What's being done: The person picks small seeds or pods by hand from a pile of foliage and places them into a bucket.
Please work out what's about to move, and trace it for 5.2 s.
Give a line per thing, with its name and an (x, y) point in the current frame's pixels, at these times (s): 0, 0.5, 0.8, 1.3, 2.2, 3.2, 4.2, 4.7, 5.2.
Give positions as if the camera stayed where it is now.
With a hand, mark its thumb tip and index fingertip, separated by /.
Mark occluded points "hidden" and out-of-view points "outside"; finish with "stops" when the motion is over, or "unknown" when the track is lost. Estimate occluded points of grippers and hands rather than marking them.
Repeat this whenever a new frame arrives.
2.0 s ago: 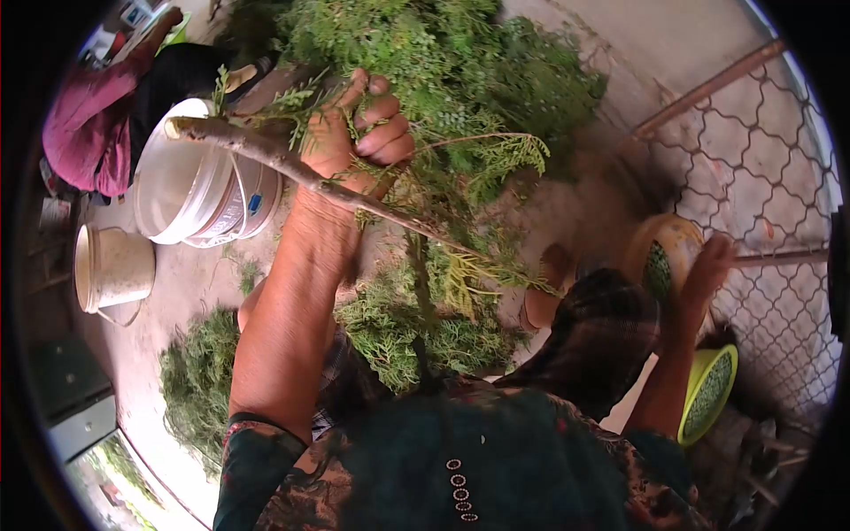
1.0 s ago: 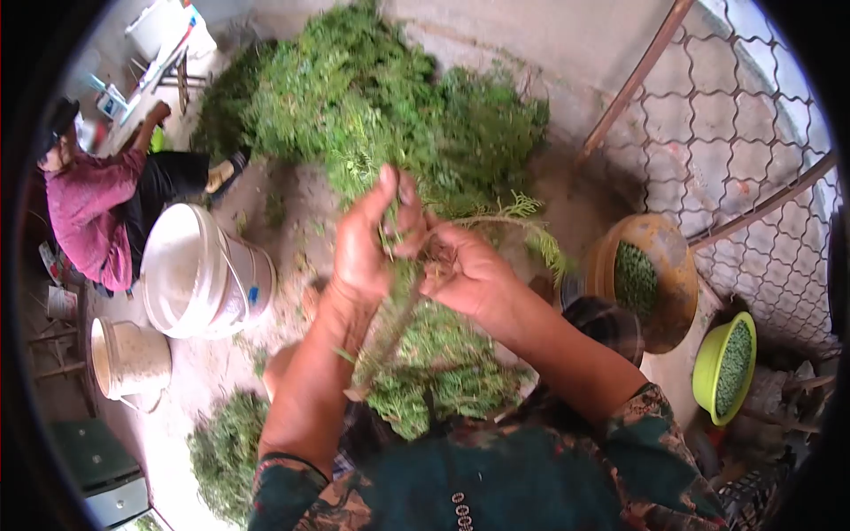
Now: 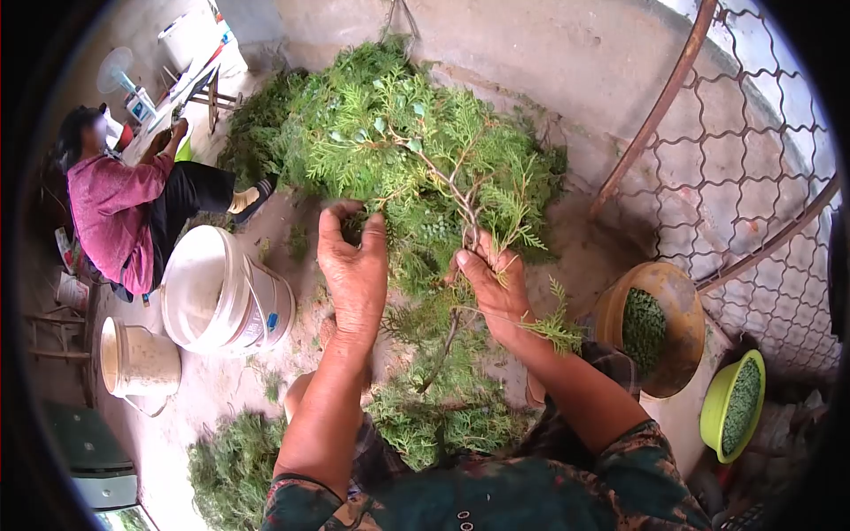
leafy cypress branch: (458, 206) (444, 213) (417, 226) (412, 235) (446, 261) (445, 261) (415, 251) (437, 265) (448, 284)
left hand: (372, 214)/(362, 210) (436, 228)/(422, 217) (387, 203)/(390, 206) (380, 207)/(381, 223) (454, 256)/(458, 249) (438, 246)/(448, 249) (386, 224)/(396, 219) (432, 249)/(443, 248) (444, 286)/(447, 275)
right hand: (460, 253)/(456, 239) (451, 262)/(447, 248) (431, 291)/(430, 271) (443, 350)/(437, 313) (462, 249)/(473, 235) (461, 253)/(463, 262) (487, 232)/(489, 200) (473, 242)/(458, 225) (461, 254)/(461, 257)

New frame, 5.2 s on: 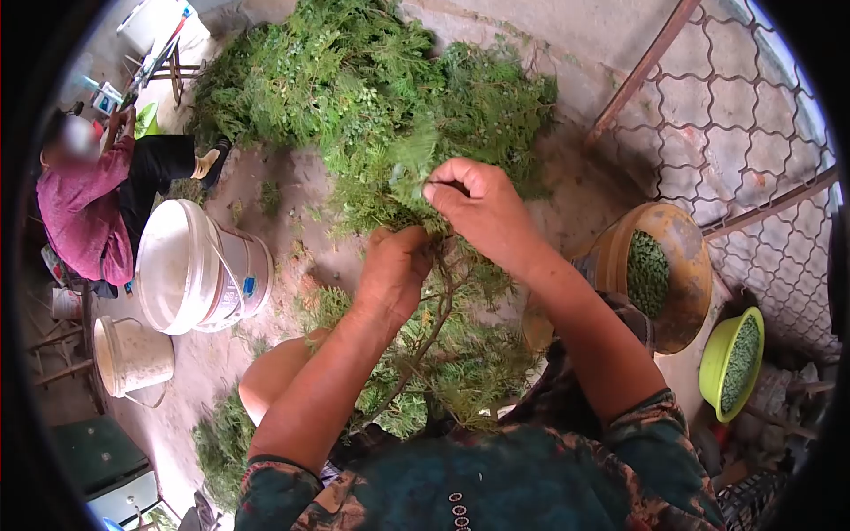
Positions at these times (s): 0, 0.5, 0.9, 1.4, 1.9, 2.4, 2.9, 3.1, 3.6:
leafy cypress branch: (422, 228) (402, 235) (359, 210) (395, 153) (421, 247) (425, 293) (401, 268) (414, 238) (409, 230)
left hand: (417, 231)/(420, 218) (374, 186)/(384, 183) (318, 164)/(309, 176) (356, 106)/(369, 114) (439, 202)/(453, 209) (436, 258)/(451, 254) (439, 275)/(345, 210) (431, 232)/(379, 159) (403, 228)/(415, 180)
right hand: (431, 192)/(431, 195) (484, 147)/(482, 150) (496, 135)/(493, 137) (543, 108)/(531, 106) (512, 166)/(525, 106) (451, 263)/(455, 221) (468, 218)/(472, 209) (475, 177)/(469, 167) (453, 163)/(461, 150)

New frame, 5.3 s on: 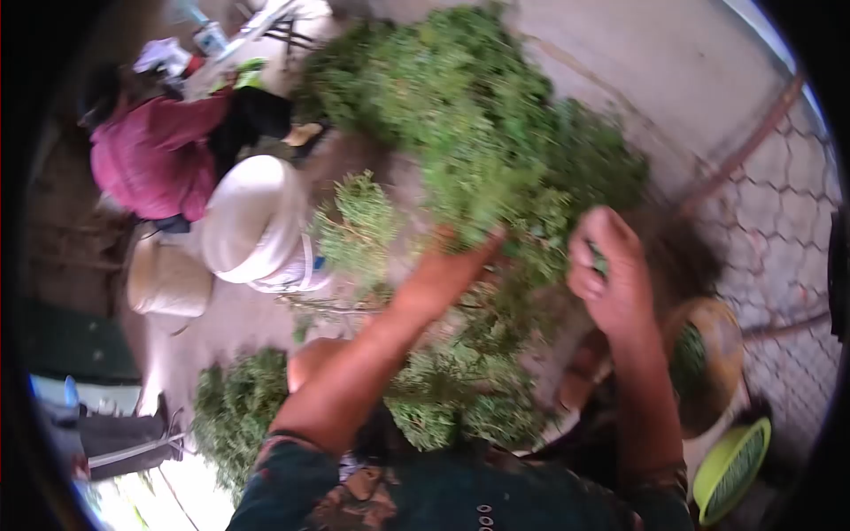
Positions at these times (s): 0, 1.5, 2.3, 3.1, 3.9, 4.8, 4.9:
leafy cypress branch: (471, 246) (500, 259) (493, 251) (493, 252) (503, 268) (509, 274) (510, 275)
handful of green seed pods: (598, 260) hidden hidden hidden (612, 244) (600, 261) (595, 262)
left hand: (510, 240)/(489, 230) (539, 252)/(535, 246) (526, 263)/(515, 251) (532, 263)/(529, 252) (510, 242)/(512, 244) stops
right hand: (602, 217)/(594, 234) (558, 235)/(556, 228) (538, 225)/(535, 237) (552, 225)/(551, 216) (616, 196)/(604, 223) (598, 212)/(584, 226) (566, 222)/(562, 230)

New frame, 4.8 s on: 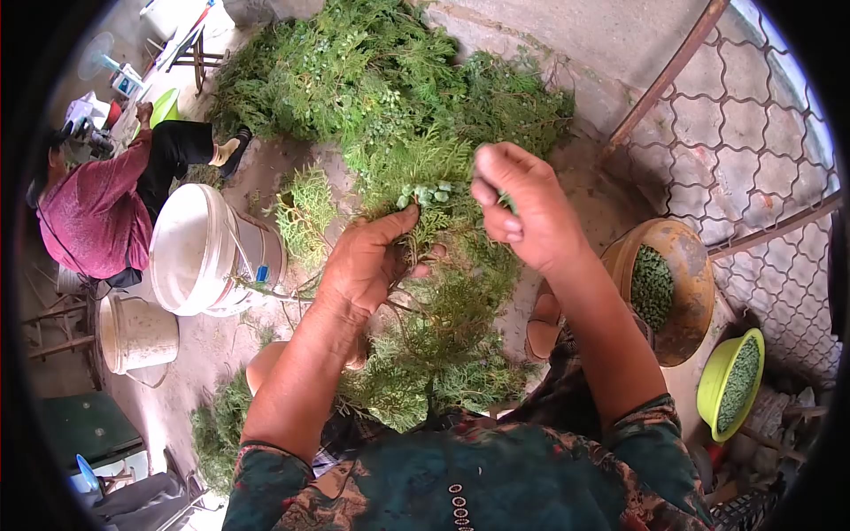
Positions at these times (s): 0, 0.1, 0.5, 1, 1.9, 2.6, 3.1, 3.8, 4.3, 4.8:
leafy cypress branch: (418, 239) (419, 240) (423, 238) (434, 234) (422, 217) (422, 226) (441, 226) (424, 234) (424, 224) (428, 227)
handful of green seed pods: (506, 203) (502, 206) (485, 216) (483, 216) (481, 216) (504, 212) hidden hidden hidden hidden
left hand: (413, 209)/(424, 211) (411, 207)/(421, 208) (419, 208)/(429, 208) (421, 207)/(432, 203) (428, 192)/(422, 190) (408, 184)/(412, 188) (431, 203)/(432, 195) (437, 212)/(439, 202) (423, 202)/(424, 197) (426, 204)/(429, 199)
right hand: (490, 152)/(480, 171) (460, 172)/(461, 181) (467, 171)/(460, 185) (489, 164)/(490, 168) (461, 197)/(461, 208) (492, 180)/(483, 186) (678, 271)/(688, 268) (445, 203)/(460, 188) (506, 153)/(493, 170) (488, 163)/(478, 169)

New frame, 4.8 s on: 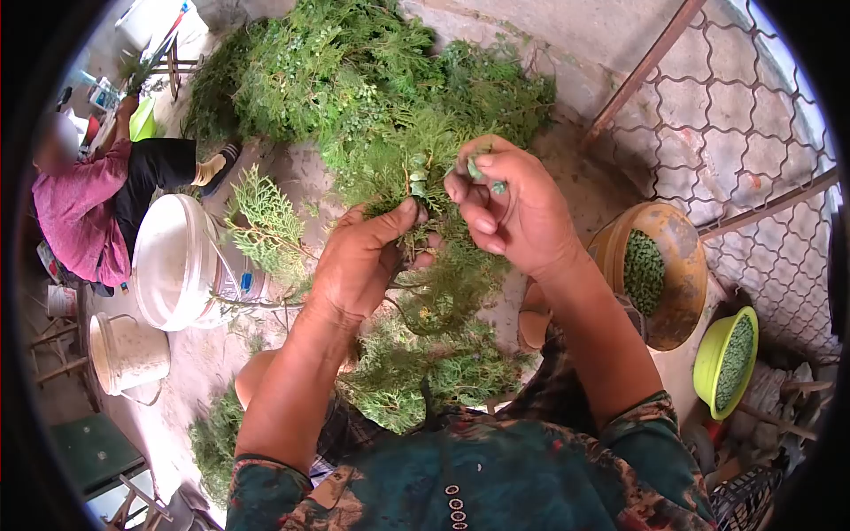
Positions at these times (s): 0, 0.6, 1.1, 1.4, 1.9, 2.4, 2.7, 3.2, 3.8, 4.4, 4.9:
leafy cypress branch: (412, 226) (416, 230) (412, 220) (412, 221) (413, 223) (413, 218) (410, 208) (395, 204) (396, 212) (403, 223) (397, 224)
handful of green seed pods: (485, 177) (468, 178) hidden hidden hidden (561, 149) (529, 164) hidden hidden (465, 218) (489, 205)
left hand: (408, 201)/(411, 196) (395, 197)/(411, 205) (422, 212)/(428, 224) (432, 222)/(437, 210) (419, 234)/(432, 212) (418, 234)/(428, 208) (422, 233)/(421, 208) (421, 208)/(401, 169) (419, 207)/(419, 194) (387, 205)/(401, 196) (379, 193)/(400, 187)
right hand: (474, 154)/(463, 161) (477, 164)/(461, 166) (497, 147)/(491, 149) (446, 191)/(454, 152) (455, 203)/(453, 176) (550, 123)/(545, 117) (527, 139)/(504, 124) (453, 175)/(450, 178) (438, 183)/(438, 189) (452, 177)/(450, 199) (476, 163)/(466, 174)

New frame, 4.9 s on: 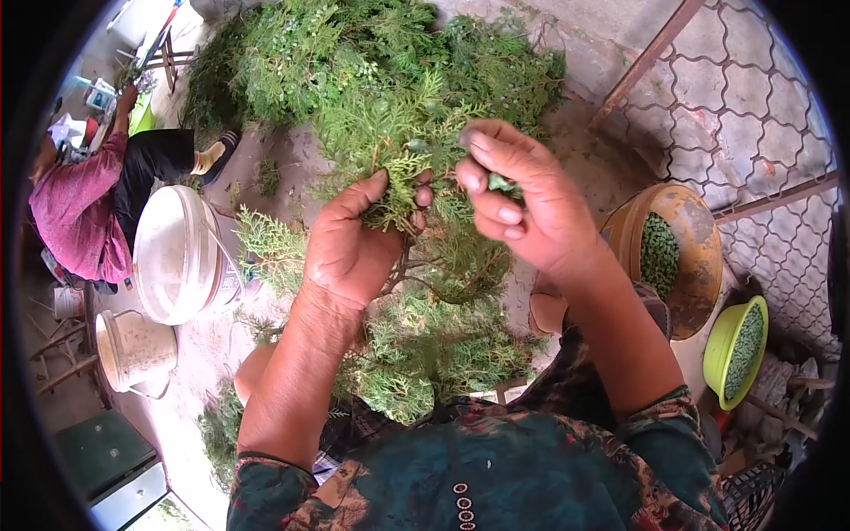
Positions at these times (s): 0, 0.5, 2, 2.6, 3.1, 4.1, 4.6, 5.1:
leafy cypress branch: (398, 206) (410, 202) (401, 188) (373, 189) (379, 188) (398, 191) (403, 186) (402, 200)
handful of green seed pods: (502, 185) hidden hidden (451, 222) (450, 210) hidden hidden hidden
left hand: (378, 173)/(402, 166) (391, 179)/(408, 175) (407, 171)/(398, 163) (398, 186)/(393, 169) (402, 180)/(394, 162) (382, 168)/(394, 167) (418, 178)/(417, 169) (411, 184)/(414, 182)
right hand: (486, 137)/(475, 149) (454, 172)/(456, 145) (438, 199)/(454, 204) (417, 180)/(424, 206) (429, 167)/(421, 175) (680, 251)/(687, 247) (498, 133)/(492, 94) (510, 102)/(498, 100)

